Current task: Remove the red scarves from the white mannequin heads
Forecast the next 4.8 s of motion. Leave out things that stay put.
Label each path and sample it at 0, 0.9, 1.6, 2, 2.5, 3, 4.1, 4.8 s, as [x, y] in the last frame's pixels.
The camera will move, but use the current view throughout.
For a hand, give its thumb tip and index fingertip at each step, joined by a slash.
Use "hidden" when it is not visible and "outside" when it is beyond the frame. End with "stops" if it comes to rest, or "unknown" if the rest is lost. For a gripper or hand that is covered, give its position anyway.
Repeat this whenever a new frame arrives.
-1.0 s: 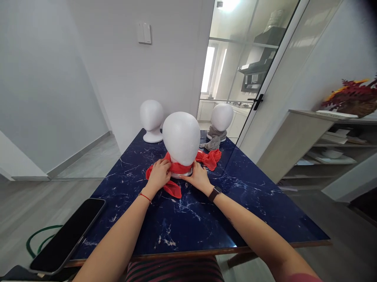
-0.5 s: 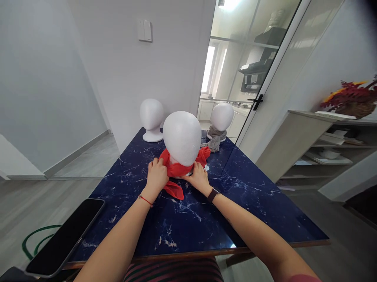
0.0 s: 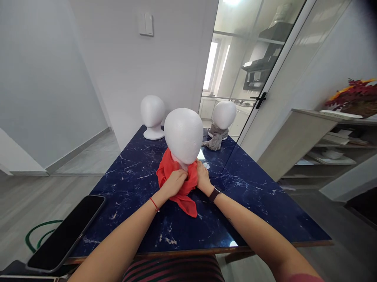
white mannequin head: [183, 138] [183, 138] [183, 138] [183, 139] [176, 138] [159, 139] hidden [143, 129]
coral red scarf: [175, 176] [177, 183] [179, 179] [179, 180] [180, 179] [176, 183] [178, 169] [176, 168]
left hand: [186, 174]/[188, 183] [178, 171]/[172, 158] [177, 173]/[172, 158] [178, 175]/[171, 158] [181, 169]/[169, 156] [174, 160]/[166, 152] unknown
right hand: [192, 169]/[193, 158] [185, 186]/[185, 182] [198, 171]/[197, 166] [194, 173]/[194, 162] [189, 174]/[194, 158] [185, 177]/[188, 159] [205, 165]/[205, 167] [201, 166]/[201, 168]

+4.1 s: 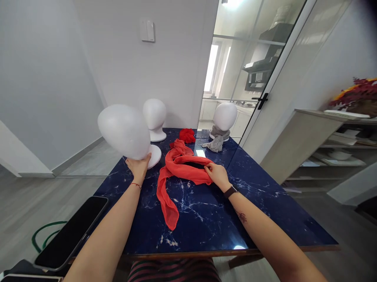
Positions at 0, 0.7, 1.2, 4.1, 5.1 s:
coral red scarf: [180, 171] [178, 169] [178, 170] outside [180, 158]

